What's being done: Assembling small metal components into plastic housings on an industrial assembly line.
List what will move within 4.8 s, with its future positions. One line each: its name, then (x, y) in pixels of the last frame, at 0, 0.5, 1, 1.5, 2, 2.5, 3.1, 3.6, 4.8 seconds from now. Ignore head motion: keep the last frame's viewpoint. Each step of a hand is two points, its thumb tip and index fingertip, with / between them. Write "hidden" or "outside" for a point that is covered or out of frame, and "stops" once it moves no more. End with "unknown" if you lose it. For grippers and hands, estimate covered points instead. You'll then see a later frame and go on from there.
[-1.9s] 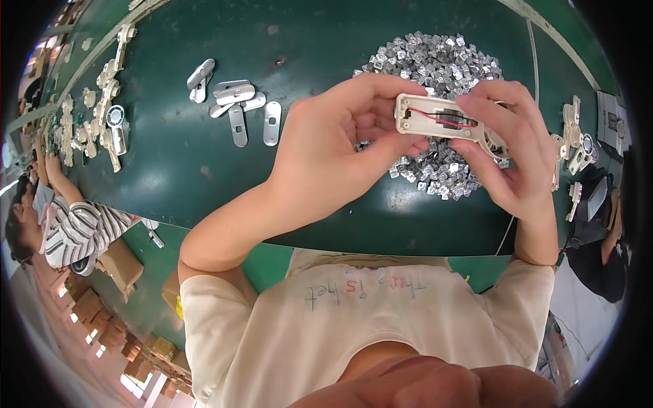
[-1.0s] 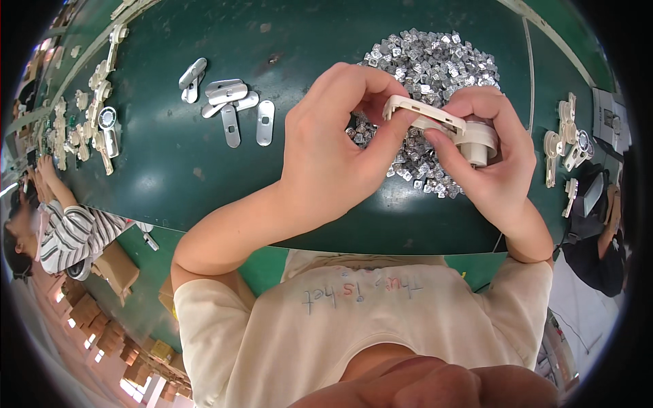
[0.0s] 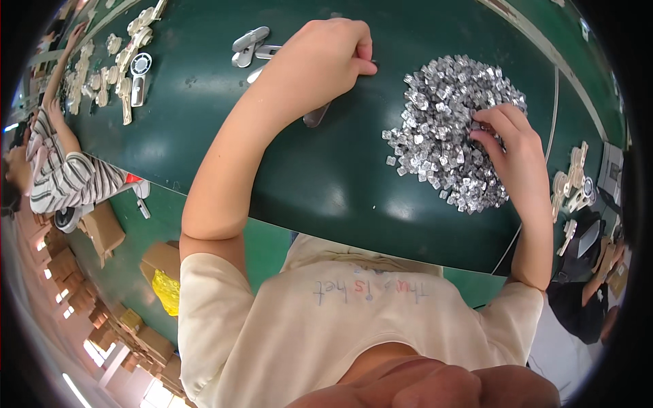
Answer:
silver oval cover plate: (371, 63) (473, 108) (478, 113) (464, 116) (469, 122) (477, 125) (478, 137) (462, 82) (486, 130)
small square silver button: hidden (504, 127) (486, 125) (466, 126) (465, 123) (473, 128) (476, 137) (456, 90) hidden
left hand: (359, 63)/(355, 54) (449, 101)/(458, 71) (449, 111)/(451, 74) (446, 116)/(449, 103) (453, 128)/(458, 112) (454, 125)/(459, 108) (462, 149)/(469, 117) (441, 103)/(446, 74) (460, 152)/(467, 98)
right hand: (481, 134)/(485, 116) (509, 134)/(501, 124) (491, 154)/(491, 130) (476, 142)/(475, 119) (473, 138)/(480, 121) (492, 138)/(495, 115) (481, 146)/(488, 125) (509, 43)/(501, 28) (519, 179)/(550, 135)

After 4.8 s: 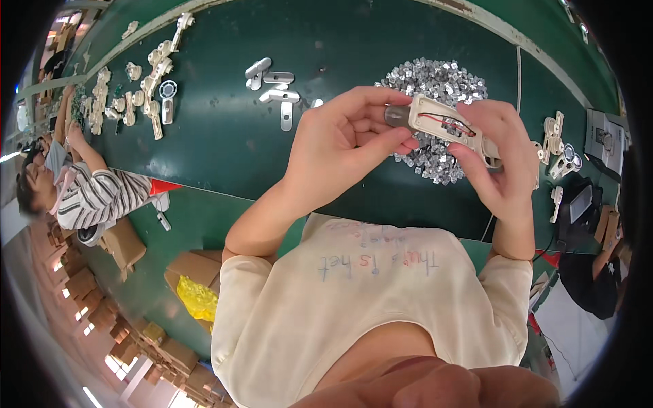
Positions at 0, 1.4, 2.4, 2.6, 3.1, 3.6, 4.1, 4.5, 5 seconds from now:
cream plastic fan housing: (454, 128) (443, 125) outside hidden hidden hidden hidden hidden hidden
silver oval cover plate: (316, 104) (316, 104) (317, 111) (329, 104) (395, 94) (445, 117) (447, 130) (443, 125) (391, 97)
small square silver button: hidden hidden hidden hidden (444, 108) (473, 131) (459, 131) hidden hidden
left hand: (402, 133)/(405, 97) (419, 118)/(411, 94) (318, 123)/(307, 109) (324, 116)/(318, 109) (386, 100)/(386, 88) (435, 134)/(436, 106) (433, 141)/(440, 115) (430, 141)/(444, 113) (384, 111)/(383, 90)
right hand: (453, 145)/(464, 108) (437, 135)/(453, 105) outside (436, 110)/(437, 92) (451, 113)/(448, 105) (476, 140)/(475, 117) (469, 150)/(473, 136) (461, 155)/(462, 135) outside

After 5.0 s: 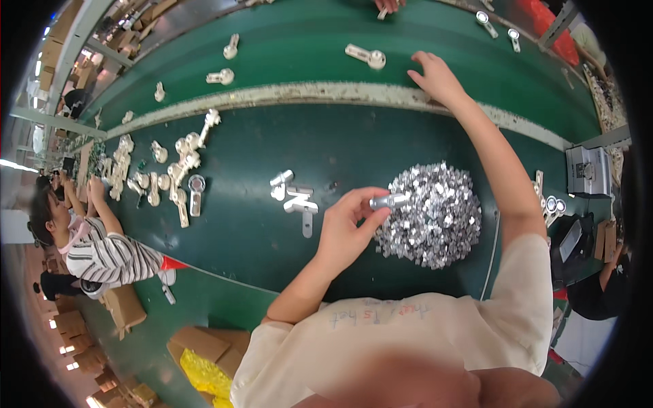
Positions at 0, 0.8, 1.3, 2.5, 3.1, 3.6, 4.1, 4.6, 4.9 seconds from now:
cream plastic fan housing: (516, 221) (517, 221) (456, 214) (425, 221) hidden hidden hidden hidden hidden
silver oval cover plate: (390, 201) (411, 216) (413, 223) hidden hidden hidden hidden hidden hidden
silver oval cover plate: (307, 224) (307, 224) (307, 224) (307, 224) (309, 215) (374, 200) (406, 212) (433, 216) (442, 211)
small square silver button: hidden hidden hidden hidden hidden (438, 202) (450, 216) (444, 222) (438, 212)
left hand: (385, 212)/(384, 194) (395, 220)/(396, 201) (404, 232)/(404, 210) (404, 217)/(399, 206) (315, 219)/(302, 213) (369, 210)/(368, 192) (393, 206)/(392, 195) (420, 219)/(419, 208) (429, 221)/(431, 208)
right hand: (414, 73)/(418, 60) (510, 220)/(517, 200) (477, 192)/(461, 191) (421, 226)/(431, 212) (426, 64)/(435, 57) (445, 206)/(444, 197) (453, 218)/(450, 199) (447, 229)/(450, 217) (444, 219)/(451, 202)

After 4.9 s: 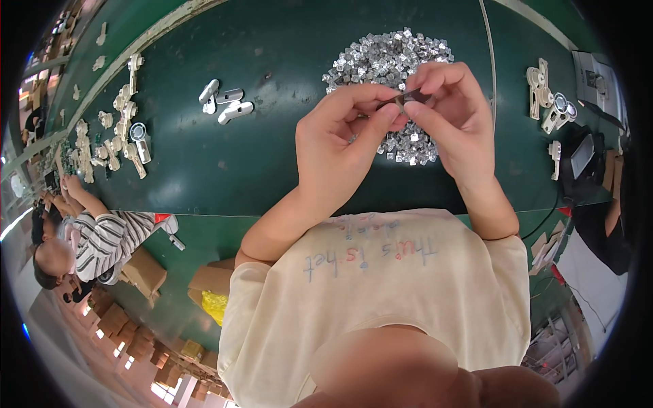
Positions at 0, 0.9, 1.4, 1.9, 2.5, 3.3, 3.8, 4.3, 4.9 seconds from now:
cream plastic fan housing: hidden hidden outside (508, 46) (499, 68) (398, 109) (380, 124) (376, 124) (354, 99)
cream plastic fan housing: hidden outside outside (520, 47) (514, 53) (502, 66) stops
silver oval cover plate: (403, 98) (310, 68) (311, 75) (327, 84) (357, 103) (342, 113) hidden hidden hidden
left hand: (390, 114)/(390, 96) (315, 82)/(307, 67) (313, 91)/(301, 77) (330, 91)/(318, 70) (351, 106)/(348, 81) (353, 124)/(350, 95) (356, 138)/(357, 105) (355, 126)/(354, 106) (322, 97)/(306, 86)
right hand: (413, 111)/(419, 86) outside outside (509, 53)/(517, 54) (487, 76)/(503, 54) (415, 122)/(410, 82) (402, 136)/(388, 109) (387, 140)/(381, 109) (358, 91)/(361, 68)

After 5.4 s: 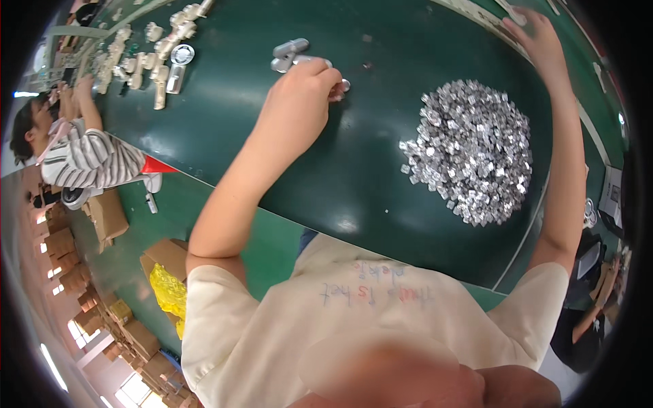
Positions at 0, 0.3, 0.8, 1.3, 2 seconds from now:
silver oval cover plate: (337, 82) (376, 63) (457, 116) (459, 138) (465, 157)
small square silver button: hidden (480, 146) (500, 147) (499, 160) (470, 161)
left hand: (330, 92)/(335, 82) (381, 80)/(378, 63) (452, 129)/(465, 103) (454, 128)/(455, 120) (455, 157)/(461, 143)
right hand: (507, 23)/(516, 15) (488, 155)/(488, 142) (502, 154)/(500, 126) (502, 171)/(501, 153) (479, 184)/(485, 163)

